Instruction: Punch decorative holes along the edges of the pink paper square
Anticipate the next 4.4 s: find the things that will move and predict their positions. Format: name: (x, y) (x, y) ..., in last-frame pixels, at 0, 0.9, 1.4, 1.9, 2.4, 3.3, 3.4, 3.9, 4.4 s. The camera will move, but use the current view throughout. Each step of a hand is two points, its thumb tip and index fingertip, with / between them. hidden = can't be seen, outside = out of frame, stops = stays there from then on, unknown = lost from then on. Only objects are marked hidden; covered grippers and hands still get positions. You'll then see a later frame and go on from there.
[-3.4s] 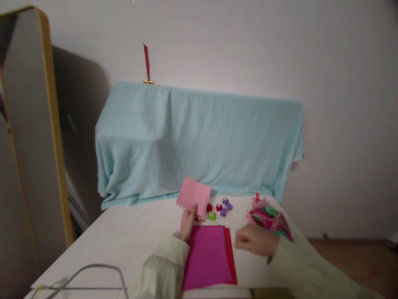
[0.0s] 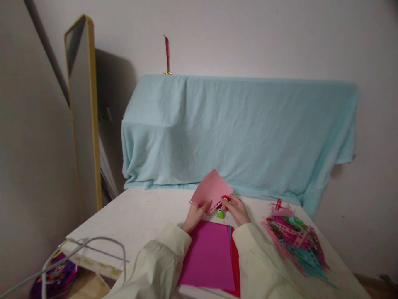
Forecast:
left hand: (212, 201)/(211, 200) (212, 204)/(211, 205) (212, 203)/(212, 204) (213, 203)/(211, 205) (212, 203)/(211, 205) (210, 202)/(209, 207) stops
right hand: (224, 200)/(223, 200) (224, 199)/(225, 202) (224, 199)/(225, 204) (226, 197)/(226, 200) (225, 199)/(225, 200) (228, 197)/(228, 198) (228, 197)/(228, 196) (229, 197)/(228, 197) (232, 196)/(230, 196)

